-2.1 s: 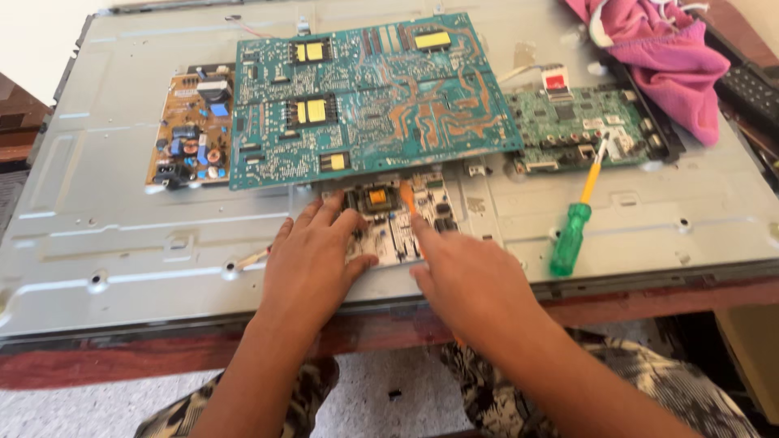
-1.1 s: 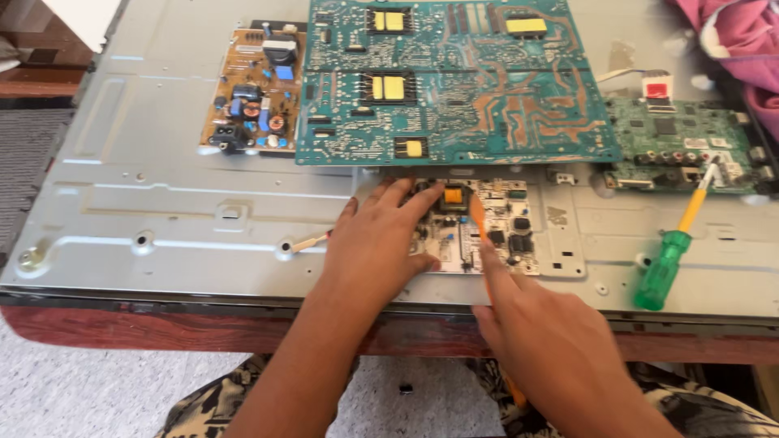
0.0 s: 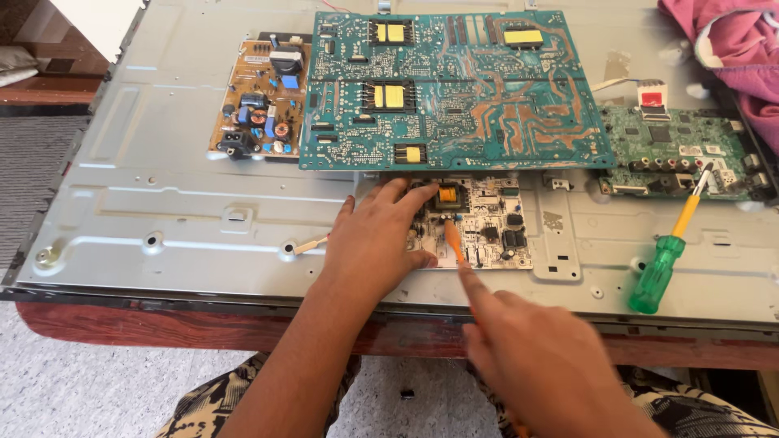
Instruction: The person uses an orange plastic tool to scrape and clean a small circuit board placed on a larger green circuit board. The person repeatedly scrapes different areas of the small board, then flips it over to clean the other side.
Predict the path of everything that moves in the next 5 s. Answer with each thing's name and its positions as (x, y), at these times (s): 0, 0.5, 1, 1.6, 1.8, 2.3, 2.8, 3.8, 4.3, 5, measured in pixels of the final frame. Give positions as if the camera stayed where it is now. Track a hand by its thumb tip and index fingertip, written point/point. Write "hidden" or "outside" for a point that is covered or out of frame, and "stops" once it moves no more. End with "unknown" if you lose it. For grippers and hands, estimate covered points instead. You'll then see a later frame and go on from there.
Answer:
orange toothbrush: (460, 258) (492, 231) (477, 239) (473, 227) (474, 206) (465, 236) (477, 236) (469, 213) (470, 201) (531, 221)
right hand: (472, 330)/(474, 278) (473, 240)/(489, 177) (475, 257)/(480, 206) (467, 297)/(479, 231) (473, 262)/(482, 205) (462, 257)/(471, 198) (476, 256)/(476, 205) (468, 268)/(477, 217) (464, 262)/(477, 206) (552, 250)/(532, 220)

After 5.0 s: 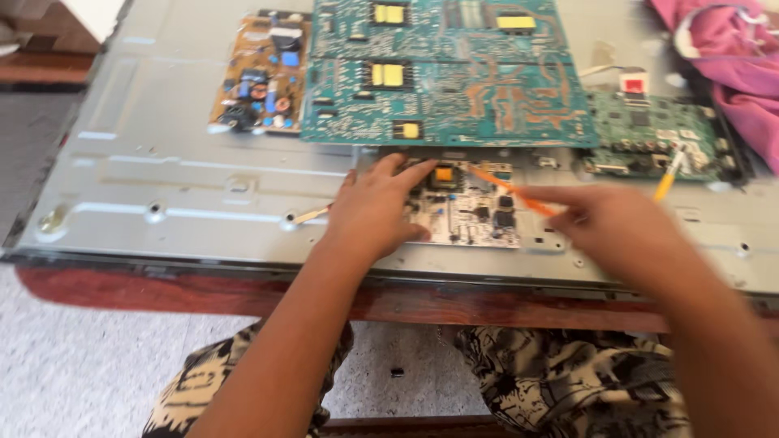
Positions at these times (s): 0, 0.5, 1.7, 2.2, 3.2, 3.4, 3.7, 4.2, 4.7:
orange toothbrush: (526, 198) (505, 208) (554, 221) (553, 232) (554, 204) (580, 202) (542, 191) (547, 187) (527, 187)
right hand: (545, 225)/(527, 197) (535, 217)/(508, 204) (576, 230)/(551, 214) (565, 243)/(542, 227) (578, 213)/(554, 194) (603, 212)/(578, 194) (570, 201)/(538, 179) (587, 205)/(551, 183) (549, 200)/(519, 173)

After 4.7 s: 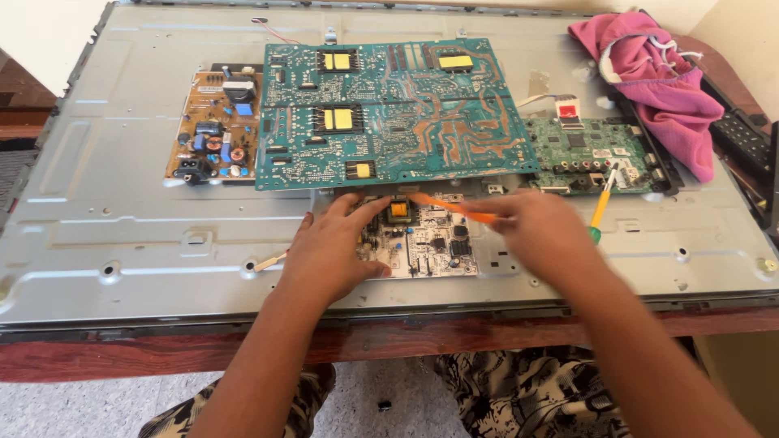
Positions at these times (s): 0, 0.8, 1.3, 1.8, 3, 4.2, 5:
orange toothbrush: (475, 215) (388, 212) (286, 223) (278, 207) (311, 223) (318, 237) (312, 245)
small red and black screwdriver: (271, 260) (271, 260) (318, 242) (340, 207) hidden (524, 237) (524, 237)
left hand: (389, 278)/(385, 196) (371, 189)/(326, 146) (306, 240)/(293, 238) (335, 230)/(323, 230) (297, 227)/(301, 223) (312, 245)/(316, 244) (302, 253)/(307, 250)
right hand: (496, 226)/(467, 203) (407, 230)/(390, 211) (347, 268)/(336, 246) (392, 214)/(380, 203) (457, 231)/(457, 188) (433, 276)/(401, 214) (435, 272)/(401, 215)

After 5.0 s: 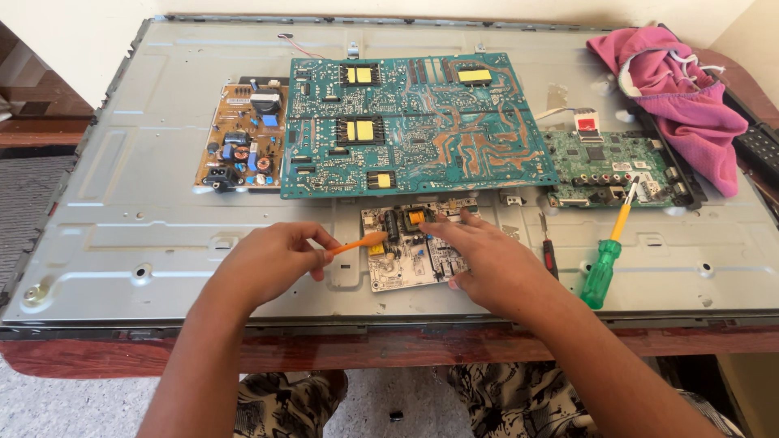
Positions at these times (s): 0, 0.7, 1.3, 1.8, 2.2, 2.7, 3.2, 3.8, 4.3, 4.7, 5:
orange toothbrush: (335, 251) (325, 284) (358, 276) (332, 269) (332, 266) (335, 238) (368, 223) (367, 215) (356, 212) (330, 266) (335, 277)
small white circuit board: (424, 246) (421, 245) (422, 248) (422, 249) (422, 247) (421, 247) (418, 246) (425, 234) (423, 236) (422, 264) (428, 269)
left hand: (325, 259)/(330, 255) (321, 290)/(330, 289) (348, 285)/(358, 279) (319, 277)/(329, 273) (324, 272)/(330, 267) (333, 252)/(340, 220) (355, 279)/(356, 219) (358, 272)/(356, 215) (347, 258)/(350, 208) (331, 274)/(342, 236) (336, 283)/(349, 246)
right hand: (456, 281)/(423, 223) (455, 282)/(422, 225) (455, 286)/(422, 225) (453, 289)/(421, 226) (452, 288)/(422, 225) (449, 284)/(420, 223) (449, 287)/(418, 224) (439, 280)/(424, 215) (443, 285)/(419, 217) (437, 321)/(418, 224) (427, 321)/(419, 214)

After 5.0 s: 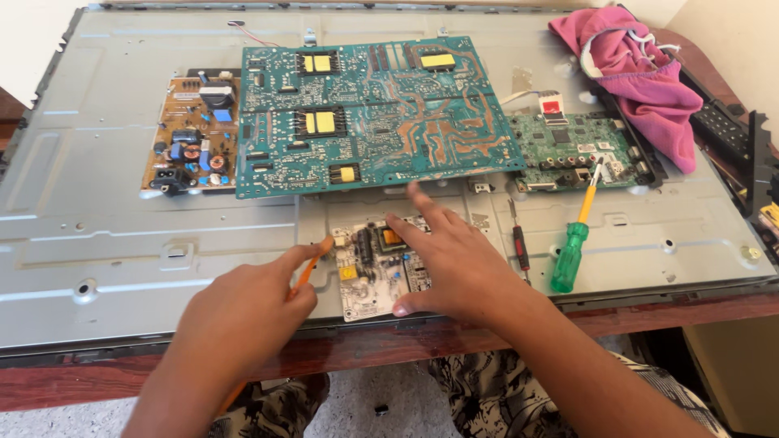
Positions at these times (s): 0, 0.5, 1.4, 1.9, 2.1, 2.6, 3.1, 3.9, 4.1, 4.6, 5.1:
orange toothbrush: (302, 280) (341, 249) (326, 240) (335, 229) (341, 234) (321, 232) (394, 219) (420, 221) (383, 238) (433, 217) (549, 133)
small white circuit board: (397, 266) (399, 255) (396, 255) (397, 256) (396, 254) (389, 254) (389, 254) (400, 260) (394, 261) (413, 262) (475, 192)
left hand: (302, 286)/(316, 246) (334, 306)/(334, 244) (317, 277)/(312, 235) (327, 275)/(319, 225) (330, 282)/(328, 231) (325, 227)/(332, 221) (352, 233)/(339, 220) (376, 296)/(334, 208) (347, 244)/(342, 223) (314, 226)/(336, 221) (351, 173)/(351, 175)
right hand: (400, 318)/(387, 209) (399, 321)/(392, 208) (400, 318)/(388, 208) (402, 317)/(387, 208) (400, 317)/(387, 208) (393, 298)/(384, 189) (422, 254)/(398, 208) (419, 263)/(443, 244) (381, 314)/(409, 233) (418, 323)/(428, 216) (476, 241)/(501, 155)

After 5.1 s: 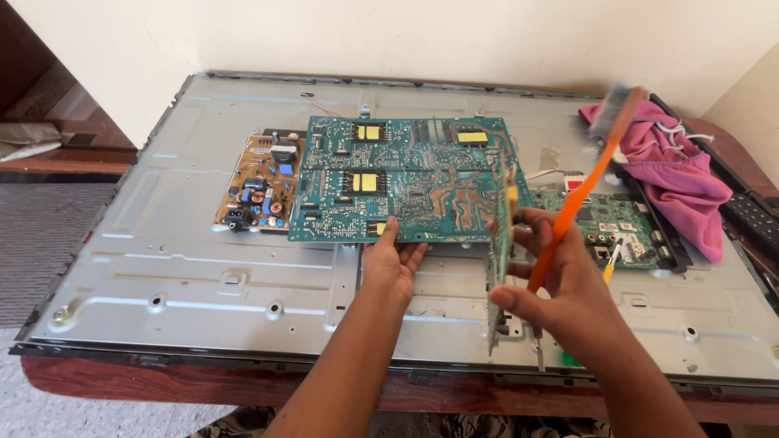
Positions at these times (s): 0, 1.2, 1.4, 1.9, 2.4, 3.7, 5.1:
orange toothbrush: (572, 204) (390, 273) (388, 273) (444, 265) (497, 296) (444, 287) (448, 276)
small white circuit board: (502, 249) (403, 306) (405, 306) (418, 301) (433, 291) (428, 294) (427, 294)
large green circuit board: (410, 179) (379, 281) (381, 279) (380, 269) stops
left hand: (393, 219)/(393, 221) (356, 353)/(366, 354) (345, 368)/(347, 355) (385, 311)/(360, 243) (415, 359)/(400, 237) (402, 345)/(395, 241) (401, 344)/(391, 235)
right hand: (499, 294)/(529, 218) (409, 357)/(409, 257) (412, 358)/(416, 268) (458, 284)/(472, 288) (516, 313)/(499, 288) (473, 292)/(449, 277) (467, 280)/(453, 269)

